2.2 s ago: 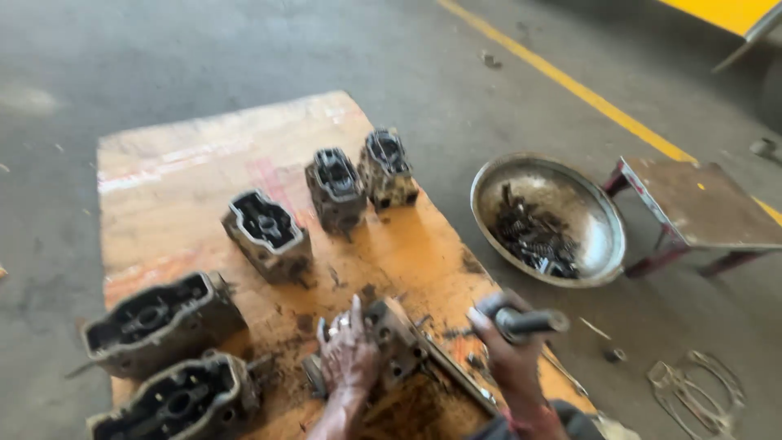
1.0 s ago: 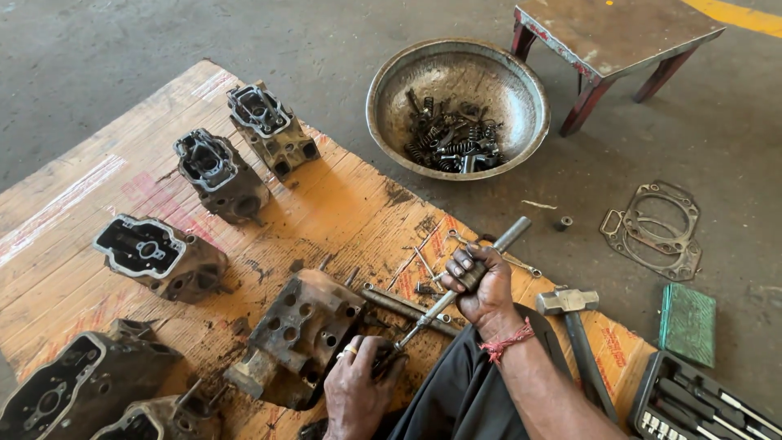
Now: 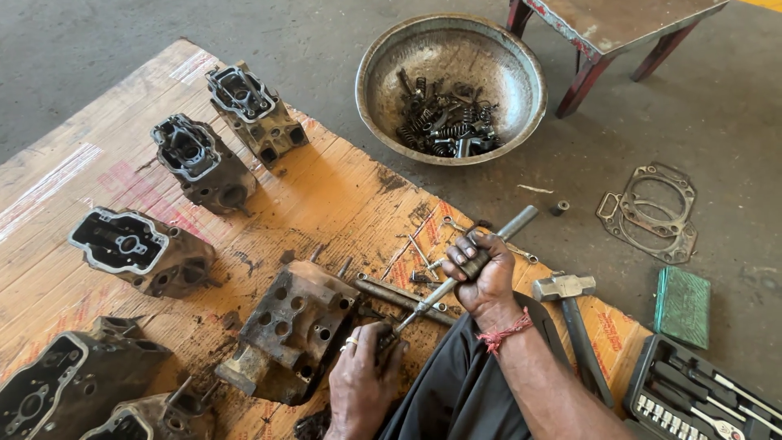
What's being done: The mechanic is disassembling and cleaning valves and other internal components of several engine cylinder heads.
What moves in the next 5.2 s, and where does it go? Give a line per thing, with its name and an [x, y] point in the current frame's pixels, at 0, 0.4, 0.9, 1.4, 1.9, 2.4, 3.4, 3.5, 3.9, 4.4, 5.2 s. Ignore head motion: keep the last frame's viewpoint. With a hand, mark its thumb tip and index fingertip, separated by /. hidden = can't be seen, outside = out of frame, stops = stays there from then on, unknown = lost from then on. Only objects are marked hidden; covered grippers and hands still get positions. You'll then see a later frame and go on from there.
steel slide hammer puller: [468, 264] [465, 267] [458, 266] [425, 279] [441, 260] [452, 260] [461, 258] [461, 254] [468, 255] [472, 254] [479, 252]
dark fuel injector: [385, 350] [383, 358] [377, 348] [403, 353] [404, 357] [412, 342] [402, 352] stops
left hand: [400, 342]/[384, 329] [400, 344]/[396, 354] [392, 339]/[383, 330] [406, 346]/[390, 329] [409, 346]/[408, 344] [420, 342]/[396, 316] [399, 346]/[392, 345] [392, 342]/[399, 358] [399, 340]/[401, 346] [396, 338]/[406, 350] [382, 339]/[408, 363]
right hand: [480, 234]/[481, 249] [474, 235]/[475, 246] [470, 232]/[463, 239] [433, 253]/[418, 267] [431, 258]/[429, 268] [440, 256]/[441, 269] [450, 253]/[448, 255] [451, 252]/[449, 254] [458, 250]/[456, 254] [460, 248]/[460, 256] [465, 248]/[462, 249]

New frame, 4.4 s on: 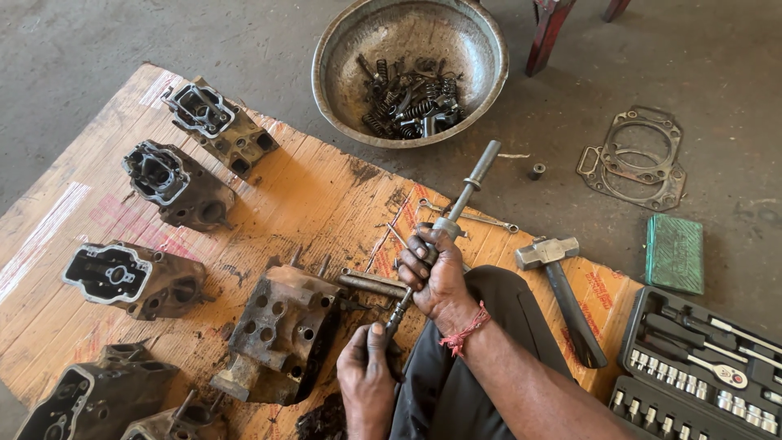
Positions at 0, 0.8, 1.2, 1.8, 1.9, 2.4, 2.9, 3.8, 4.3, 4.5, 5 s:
steel slide hammer puller: [442, 232] [449, 229] [459, 230] [441, 234] [438, 234] [408, 247] [380, 269] [380, 269] [380, 269] [380, 269] [386, 251]
dark fuel injector: [386, 336] [381, 337] [373, 238] hidden hidden hidden hidden hidden hidden hidden hidden
metal rocker arm assembly: hidden hidden hidden hidden hidden hidden hidden [346, 345] [368, 162] [367, 143] hidden
left hand: [376, 326]/[389, 336] [363, 329]/[393, 348] [361, 218]/[376, 237] [377, 330]/[379, 314] [375, 377]/[372, 357] [377, 408]/[358, 385] [367, 405]/[353, 396] [373, 398]/[359, 390] [374, 395]/[366, 390] [376, 392]/[368, 385] [380, 391]/[367, 380]
right hand: [425, 229]/[427, 237] [430, 228]/[428, 229] [439, 224]/[441, 238] [421, 229]/[424, 238] [416, 230]/[420, 240] [397, 271]/[418, 252] [348, 333]/[349, 316] [351, 337]/[365, 334] [380, 160]/[376, 161] [350, 225]/[352, 223] [375, 256]/[364, 249]

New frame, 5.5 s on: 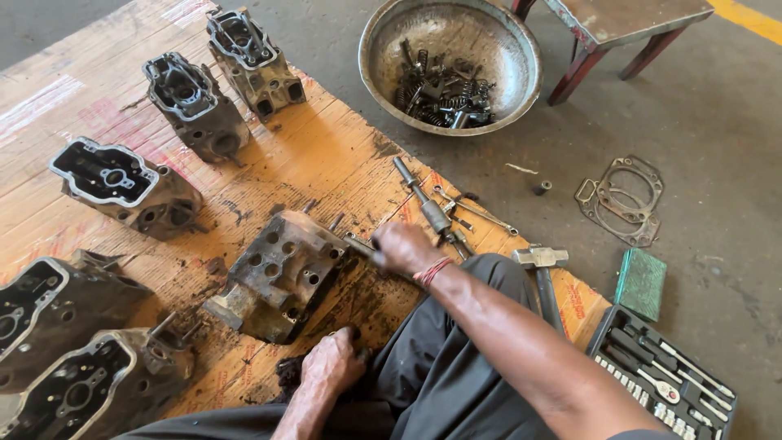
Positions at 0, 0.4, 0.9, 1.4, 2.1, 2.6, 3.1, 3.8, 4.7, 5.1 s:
rusty cylinder head with valve springs: [280, 276] [280, 276] [280, 276] [280, 282] [284, 275] [307, 273] [294, 278] [280, 271] stops
dark steel pipe: [373, 255] [381, 260] [397, 247] [380, 258] stops
steel ring spanner: [370, 248] [379, 252] [402, 241] stops
black greasy rag: [291, 376] [291, 376] [291, 376] [291, 376] [291, 376] [291, 376] [291, 376] [291, 376] [332, 296] [288, 348]
left hand: [366, 350]/[353, 334] [364, 352]/[350, 335] [241, 287]/[212, 280] [187, 326]/[209, 326] [207, 311]/[231, 313] [225, 291]/[241, 303] [199, 294]/[205, 315] [322, 390]/[298, 371] [241, 374]/[221, 353] [229, 372]/[212, 360]
right hand: [382, 243]/[389, 246] [383, 248]/[383, 239] [376, 242]/[390, 217] [351, 266]/[352, 246] [332, 256]/[348, 247] [367, 262]/[381, 252] [335, 242]/[349, 235] [342, 376]/[342, 346] [304, 314]/[325, 279] [290, 368]/[284, 335]

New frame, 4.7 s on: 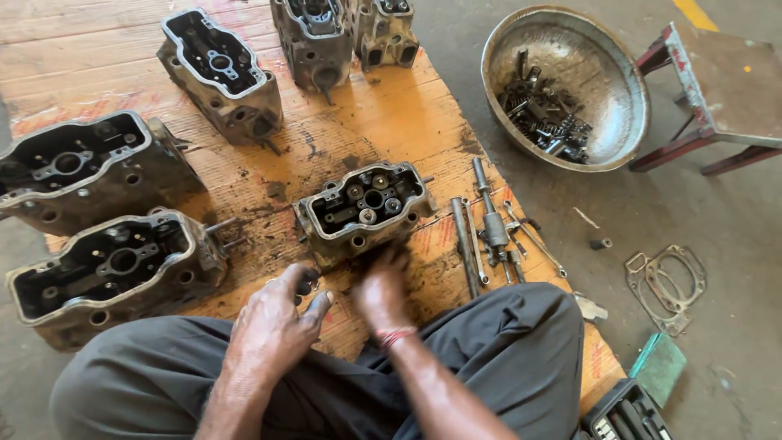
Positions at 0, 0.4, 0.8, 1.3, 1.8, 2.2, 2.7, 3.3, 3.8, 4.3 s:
rusty cylinder head with valve springs: [364, 214] [364, 214] [364, 214] [364, 214] [364, 214] [364, 214] [364, 214] [364, 214] [381, 207] [393, 203]
black greasy rag: [385, 260] [340, 291] [408, 255] [433, 246] [410, 238] [368, 182] [433, 277] [388, 307] [396, 307] [389, 304]
left hand: [328, 295]/[308, 268] [323, 288]/[301, 270] [321, 291]/[303, 273] [324, 290]/[303, 274] [329, 287]/[309, 270] [331, 289]/[312, 278] [338, 297]/[316, 280] [383, 246]/[378, 234] [409, 225]/[411, 200] [413, 212]/[420, 186]
right hand: [359, 266]/[392, 241] [347, 310]/[352, 276] [425, 276]/[418, 275] [452, 250]/[449, 250] [418, 256]/[417, 223] [364, 187]/[366, 175] [440, 270]/[432, 253] [392, 314]/[403, 302] [397, 303]/[385, 279] [386, 296]/[380, 289]

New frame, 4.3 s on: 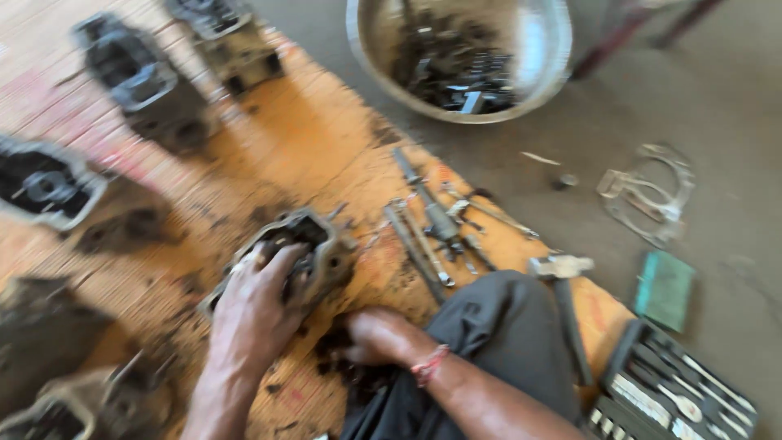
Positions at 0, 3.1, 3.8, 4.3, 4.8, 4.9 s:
rusty cylinder head with valve springs: [287, 266] [240, 322] stops
short sledgehammer: [563, 290] [563, 290] [563, 290] [563, 290] [697, 248] [689, 231]
black greasy rag: [345, 351] hidden [329, 399] stops
socket-ended valve spring tool: hidden [617, 273] [144, 321] [191, 261] stops
left hand: [300, 282]/[299, 247] outside/[502, 439] [154, 288]/[214, 288] [200, 232]/[234, 243] [205, 233]/[244, 252] [204, 235]/[245, 256]
right hand: [328, 358]/[325, 345] [602, 335]/[587, 306] [559, 300]/[563, 280] unknown

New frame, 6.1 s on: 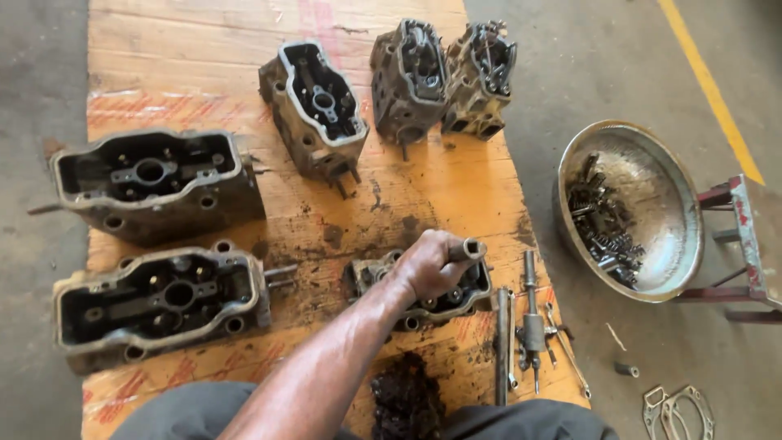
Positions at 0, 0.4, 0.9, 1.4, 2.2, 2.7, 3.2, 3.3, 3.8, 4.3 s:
short sledgehammer: [687, 279] [766, 285] [609, 390] outside [456, 398] [456, 398] [456, 398] [456, 398] [448, 383] [581, 298]
socket-ended valve spring tool: [459, 255] [435, 245] [413, 242] [394, 229] [393, 233] [394, 233] [389, 227] [406, 225] [441, 255] [452, 256]
small dark valve spring: hidden hidden hidden hidden [426, 271] [537, 271] [646, 285] hidden hidden hidden
left hand: [475, 256]/[466, 264] [462, 257]/[459, 261] [430, 212]/[440, 238] [394, 193]/[414, 217] [393, 198]/[413, 219] [397, 201]/[417, 226] [398, 200]/[413, 218] [412, 204]/[422, 215] [467, 251]/[453, 272] [478, 261]/[461, 276]
right hand: [461, 373]/[459, 378] [719, 353]/[684, 368] unknown

